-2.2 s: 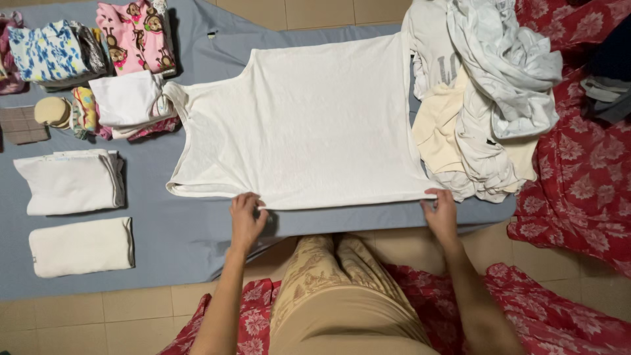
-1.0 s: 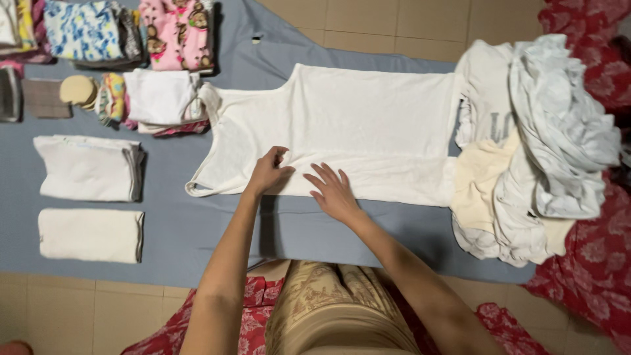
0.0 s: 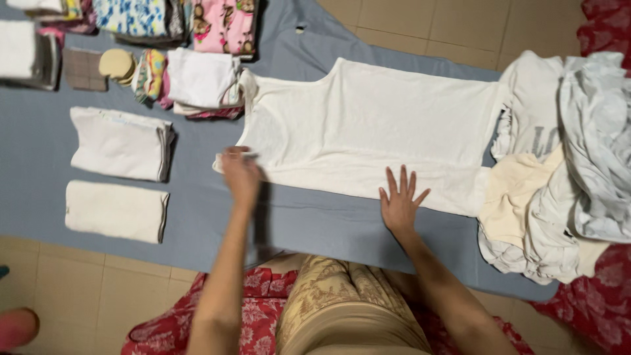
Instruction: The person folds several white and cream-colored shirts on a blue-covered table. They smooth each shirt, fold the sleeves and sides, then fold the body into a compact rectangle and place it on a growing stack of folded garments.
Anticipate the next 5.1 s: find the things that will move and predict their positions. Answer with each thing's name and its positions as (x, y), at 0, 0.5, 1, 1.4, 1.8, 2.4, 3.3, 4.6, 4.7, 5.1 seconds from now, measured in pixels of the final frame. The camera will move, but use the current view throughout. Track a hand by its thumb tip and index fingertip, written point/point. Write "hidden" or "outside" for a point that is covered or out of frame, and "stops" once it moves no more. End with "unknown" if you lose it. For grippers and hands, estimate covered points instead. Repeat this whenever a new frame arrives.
white tank top: (360, 136) (378, 138) (386, 132) (384, 134) (388, 138) (384, 155) (358, 155) (353, 161) (355, 162) (363, 167)
left hand: (247, 164)/(247, 153) (333, 164)/(340, 153) (360, 84)/(364, 73) (357, 78)/(364, 60) (356, 80)/(357, 69) (341, 148)/(348, 142) (244, 147)/(246, 141) (238, 91)/(238, 102) (240, 100)/(236, 102) (254, 111)/(248, 110)
right hand: (380, 189)/(387, 169) (448, 192)/(460, 175) (467, 116)/(479, 93) (478, 101)/(486, 78) (500, 104)/(504, 95) (514, 170)/(513, 163) (379, 181)/(376, 171) (335, 167)/(334, 159) (333, 168)/(333, 159) (411, 178)/(416, 170)

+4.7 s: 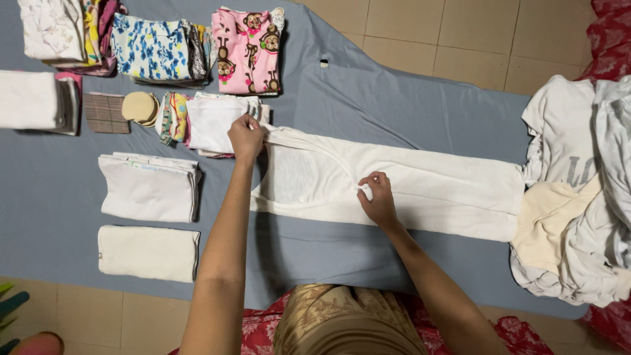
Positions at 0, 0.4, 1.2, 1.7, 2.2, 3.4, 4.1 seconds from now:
white tank top: (385, 187) (389, 188) (367, 173) (371, 171) (418, 183) (383, 179) (372, 177)
left hand: (261, 126)/(257, 129) (276, 137)/(269, 135) (404, 224)/(400, 216) (414, 237)/(410, 229) (434, 259)/(432, 248) (364, 182)/(361, 168) (336, 158)/(321, 148)
right hand: (361, 192)/(361, 184) (440, 198)/(446, 190) (483, 191)/(500, 195) (481, 192)/(486, 186) (567, 191)/(545, 179) (402, 203)/(416, 179) (405, 184)/(413, 161)

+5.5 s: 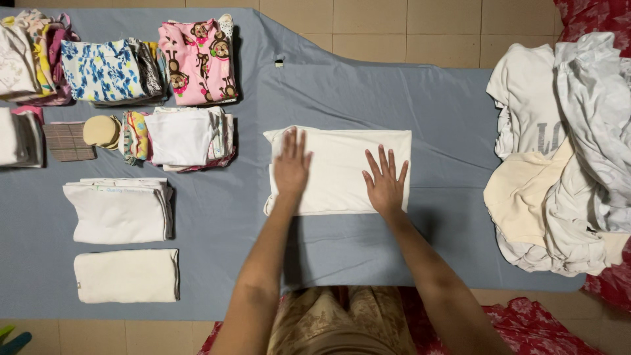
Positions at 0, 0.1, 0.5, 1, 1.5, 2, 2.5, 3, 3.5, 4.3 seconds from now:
white tank top: (340, 172) (340, 172) (340, 172) (340, 172) (340, 172) (327, 174) (347, 170) (439, 120) (388, 191) (386, 193)
left hand: (311, 154)/(302, 133) (291, 145)/(282, 124) (279, 137)/(274, 137) (324, 180)/(317, 160) (313, 174)/(310, 149) (387, 151)/(396, 130) (388, 127)/(381, 125) (374, 142)/(372, 135) (352, 254)/(364, 243) (367, 135)/(352, 120)
right hand: (363, 172)/(367, 151) (365, 173)/(370, 150) (366, 159)/(371, 136) (356, 181)/(361, 160) (390, 203)/(414, 190) (389, 211)/(390, 210) (417, 197)/(416, 196) (501, 173)/(510, 160) (442, 253)/(438, 246) (403, 131)/(408, 119)

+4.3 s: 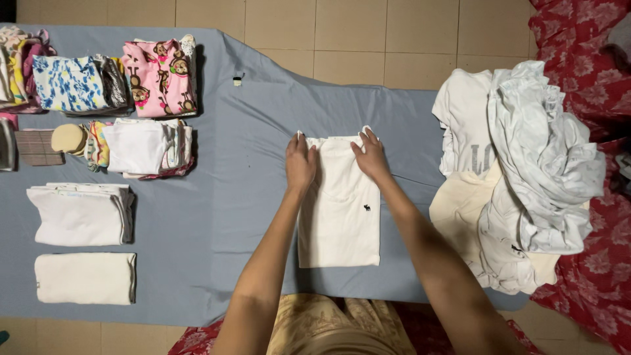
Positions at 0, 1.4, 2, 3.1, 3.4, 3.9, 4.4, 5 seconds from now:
white tank top: (338, 202) (329, 198) (327, 185) (335, 169) (336, 165) (320, 164) (256, 241) (152, 301)
left hand: (313, 145)/(300, 132) (300, 276)/(303, 258) (293, 221)/(290, 215) (323, 167)/(311, 144) (295, 166)/(273, 152) (307, 248)/(303, 237) (243, 261)/(262, 237) (159, 309)/(153, 293)
right hand: (352, 142)/(359, 131) (355, 274)/(353, 251) (373, 220)/(372, 215) (346, 171)/(360, 150) (354, 181)/(377, 164) (337, 165)/(334, 160) (264, 258)/(257, 233) (201, 306)/(203, 265)

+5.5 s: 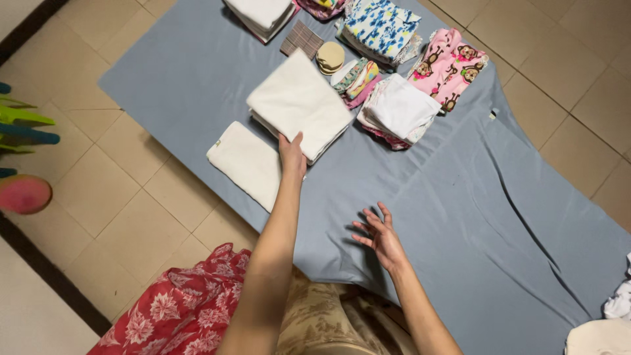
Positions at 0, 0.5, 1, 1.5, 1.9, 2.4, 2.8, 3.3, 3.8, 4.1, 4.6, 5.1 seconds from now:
cream T-shirt: (601, 338) (601, 338) (601, 338) (601, 338) (601, 338) (601, 338) (601, 338) (601, 338) (601, 338) outside outside outside
left hand: (301, 132)/(289, 121) (296, 131)/(285, 117) (274, 109)/(274, 110) (330, 142)/(319, 115) (325, 139)/(316, 112) (419, 222)/(420, 187) (515, 275)/(531, 241) (566, 328)/(589, 299) (583, 351)/(596, 338) outside/(614, 336) outside outside
right hand: (371, 217)/(379, 203) (366, 210)/(375, 198) (308, 161)/(313, 151) (322, 176)/(328, 164) (370, 220)/(367, 213) (442, 264)/(432, 254) (539, 341)/(528, 327) outside outside outside outside outside

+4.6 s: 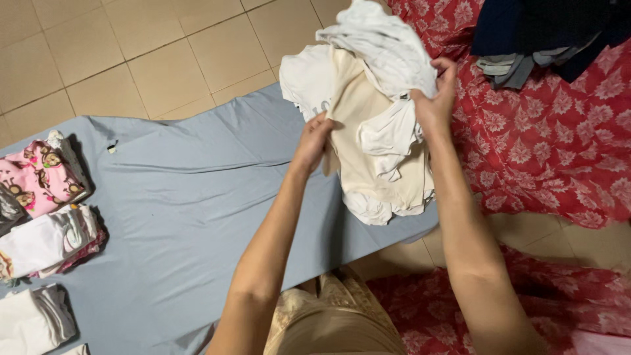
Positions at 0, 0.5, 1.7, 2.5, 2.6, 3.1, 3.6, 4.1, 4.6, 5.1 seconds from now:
cream T-shirt: (353, 123) (299, 152) (152, 240) (221, 171) (224, 172) (226, 171) (187, 175) (148, 160) (205, 207) (211, 207)
crumpled bluish-white garment: (386, 47) (399, 37) (392, 77) stops
left hand: (339, 125)/(345, 121) (211, 152)/(217, 132) (96, 241)/(97, 229) (251, 233)/(243, 228) (252, 251)/(243, 238) (243, 249)/(239, 244) (208, 187)/(207, 175) (52, 161)/(43, 143) (147, 212)/(162, 200) (189, 228)/(195, 207)
right hand: (414, 92)/(433, 59) (445, 70)/(465, 31) (186, 239)/(190, 220) (295, 221)/(291, 206) (298, 225)/(289, 212) (300, 209)/(299, 205) (212, 175)/(213, 167) (201, 124)/(189, 122) (210, 191)/(199, 183) (207, 161)/(202, 158)

